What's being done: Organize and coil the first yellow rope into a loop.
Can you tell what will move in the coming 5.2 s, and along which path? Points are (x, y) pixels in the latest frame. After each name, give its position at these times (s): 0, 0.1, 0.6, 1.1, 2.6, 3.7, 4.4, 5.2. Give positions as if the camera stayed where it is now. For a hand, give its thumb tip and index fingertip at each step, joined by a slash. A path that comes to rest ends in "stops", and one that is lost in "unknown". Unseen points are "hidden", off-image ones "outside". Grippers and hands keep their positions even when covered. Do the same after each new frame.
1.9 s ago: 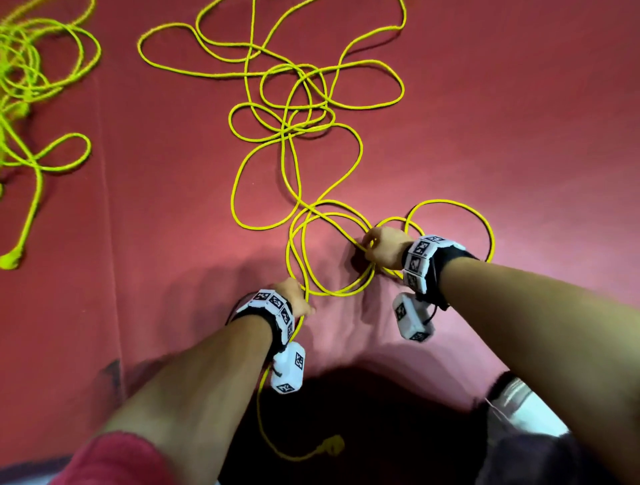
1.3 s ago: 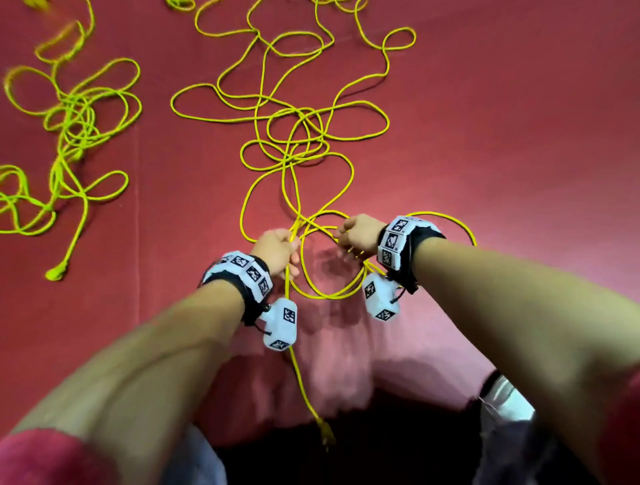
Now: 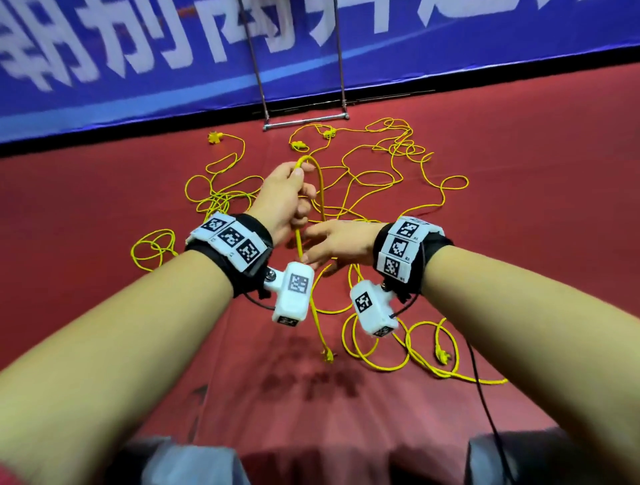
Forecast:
yellow rope-like cord with plug: (322, 205) (332, 203) (345, 224) (306, 229) (314, 215) (319, 220) (344, 207) (308, 204)
left hand: (296, 171)/(311, 170) (308, 173)/(323, 173) (330, 233)/(336, 241) (297, 192)/(305, 202) (290, 185)/(299, 180) (297, 195)/(310, 197) (300, 213)/(310, 206) (273, 159)/(270, 142)
right hand: (301, 261)/(295, 252) (311, 254)/(305, 249) (349, 200)/(340, 198) (316, 243)/(306, 244) (322, 207)/(319, 213) (332, 220)/(326, 223) (343, 207)/(329, 197) (315, 216)/(305, 215)

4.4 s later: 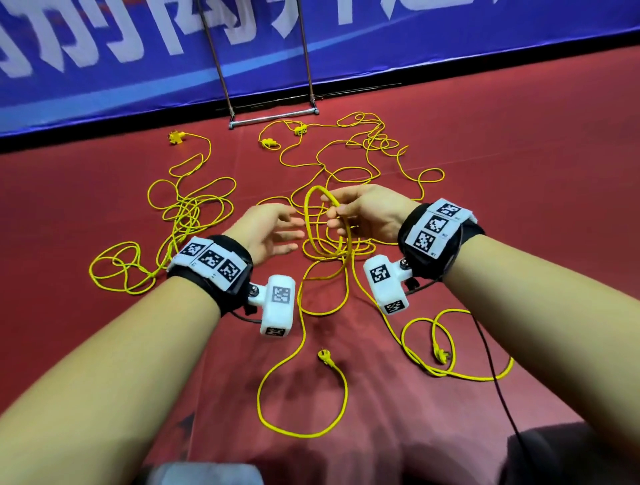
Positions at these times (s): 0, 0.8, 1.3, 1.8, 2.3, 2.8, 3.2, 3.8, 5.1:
yellow rope-like cord with plug: (340, 212) (300, 212) (316, 215) (308, 224) (316, 214) (329, 211) (318, 211) (318, 206) (331, 222)
left hand: (291, 221)/(301, 212) (257, 162)/(252, 143) (287, 186)/(299, 181) (310, 211)/(310, 199) (278, 178)/(279, 183) (271, 167)/(279, 183) (307, 194)/(308, 201) (314, 194)/(315, 196) (246, 171)/(252, 173)
right hand: (338, 212)/(322, 202) (310, 225)/(299, 224) (331, 217)/(323, 216) (316, 218)/(306, 200) (320, 218)/(327, 221) (329, 230)/(328, 228) (316, 225)/(317, 218) (317, 214)/(316, 217) (342, 231)/(331, 232)

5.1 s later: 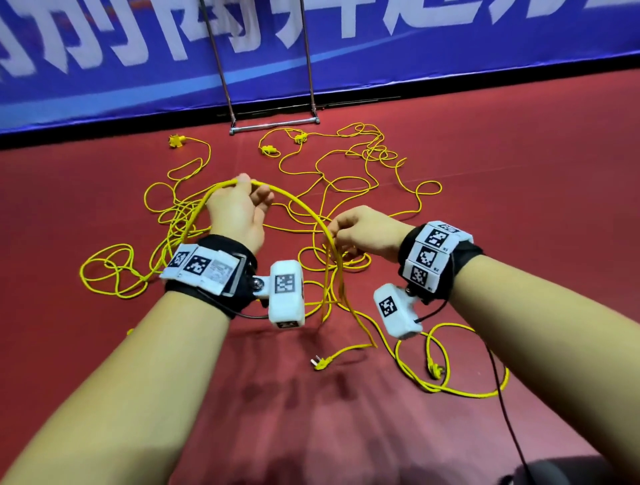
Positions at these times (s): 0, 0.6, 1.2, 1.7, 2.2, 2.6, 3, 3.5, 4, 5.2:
yellow rope-like cord with plug: (328, 232) (325, 220) (320, 224) (332, 231) (332, 236) (333, 239) (341, 240) (345, 245) (335, 253) (332, 224)
left hand: (243, 178)/(249, 181) (308, 197)/(312, 201) (312, 207)/(312, 206) (267, 169)/(266, 172) (260, 176)/(263, 174) (232, 174)/(236, 169) (273, 201)/(274, 202) (316, 292)/(318, 298) (341, 268)/(329, 254) (299, 213)/(308, 226)
right hand: (338, 241)/(328, 243) (321, 227)/(319, 224) (328, 236)/(321, 236) (338, 249)/(338, 250) (348, 259)/(338, 257) (367, 255)/(350, 258) (369, 234)/(365, 209) (363, 233)/(355, 233) (333, 236)/(330, 235) (333, 233)/(320, 217)

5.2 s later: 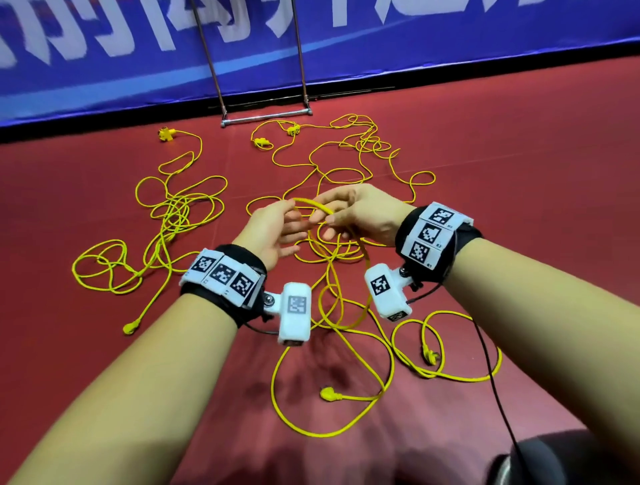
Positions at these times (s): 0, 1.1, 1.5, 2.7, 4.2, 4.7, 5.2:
yellow rope-like cord with plug: (328, 213) (319, 217) (312, 238) (306, 249) (316, 216) (346, 228) (309, 248)
left hand: (294, 203)/(303, 216) (297, 205)/(311, 218) (304, 212)/(314, 210) (287, 222)/(294, 218) (307, 218)/(319, 220) (338, 248)/(351, 248) (287, 206)/(303, 213)
right hand: (329, 222)/(315, 206) (321, 226)/(306, 224) (322, 239)/(318, 245) (316, 249)/(298, 246) (328, 213)/(321, 228) (346, 181)/(335, 172) (317, 263)/(300, 260)

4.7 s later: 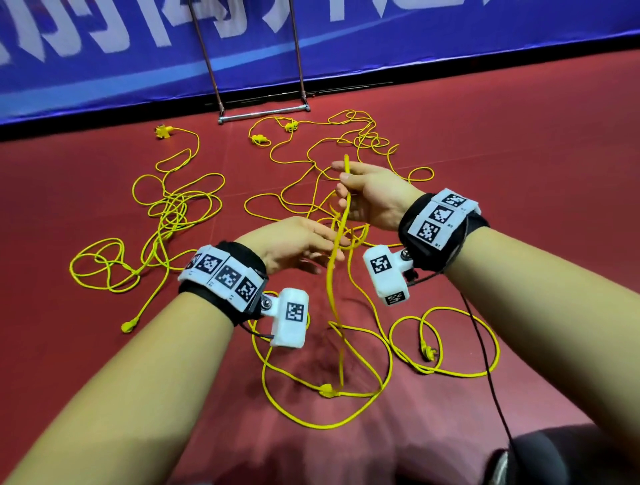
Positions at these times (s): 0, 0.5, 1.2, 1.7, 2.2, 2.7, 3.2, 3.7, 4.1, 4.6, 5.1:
yellow rope-like cord with plug: (342, 225) (305, 245) (342, 231) (306, 235) (331, 236) (351, 229) (339, 204) (343, 234) (304, 261) (349, 239) (297, 253)
left hand: (334, 245)/(347, 245) (283, 203)/(298, 210) (319, 217)/(325, 227) (286, 211)/(297, 214) (320, 209)/(334, 215) (335, 249)/(342, 255) (269, 240)/(277, 238) (291, 231)/(307, 226) (281, 204)/(293, 204) (339, 262)/(348, 267) (274, 216)/(286, 217)
right hand: (342, 177)/(331, 168) (313, 260)/(296, 257) (330, 205)/(320, 201) (326, 253)/(313, 252) (334, 224)/(322, 226) (351, 205)/(347, 210) (373, 200)/(369, 201) (337, 201)/(325, 196) (314, 254)/(299, 256) (346, 200)/(334, 209) (310, 262)/(293, 265)

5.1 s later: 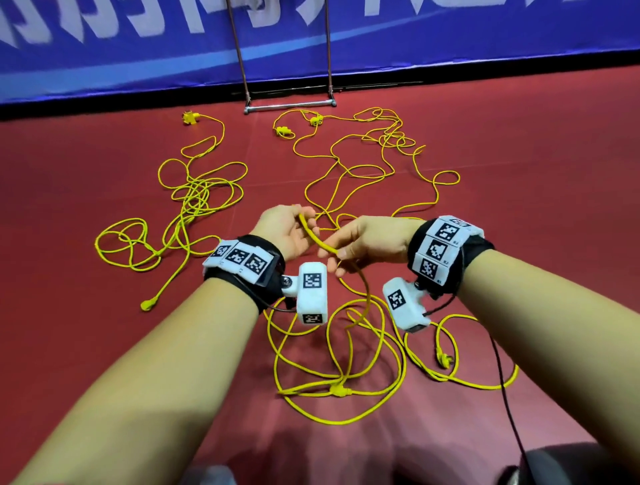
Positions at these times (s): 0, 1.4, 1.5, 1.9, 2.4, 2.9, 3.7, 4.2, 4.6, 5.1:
yellow rope-like cord with plug: (325, 246) (378, 222) (372, 229) (339, 227) (373, 212) (342, 215) (376, 241) (327, 262) (378, 234) (325, 243)
left hand: (304, 207)/(316, 210) (377, 235)/(391, 236) (369, 251)/(387, 244) (319, 199)/(329, 211) (366, 223)/(382, 224) (317, 193)/(330, 209) (353, 243)/(367, 242) (311, 212)/(322, 212) (372, 251)/(387, 255) (312, 193)/(326, 205)
right hand: (338, 256)/(321, 258) (376, 191)/(361, 207) (374, 200)/(366, 205) (353, 236)/(329, 228) (378, 191)/(366, 209) (347, 225)/(325, 214) (372, 196)/(368, 196) (351, 280)/(324, 277) (373, 192)/(364, 201) (335, 256)/(320, 253)

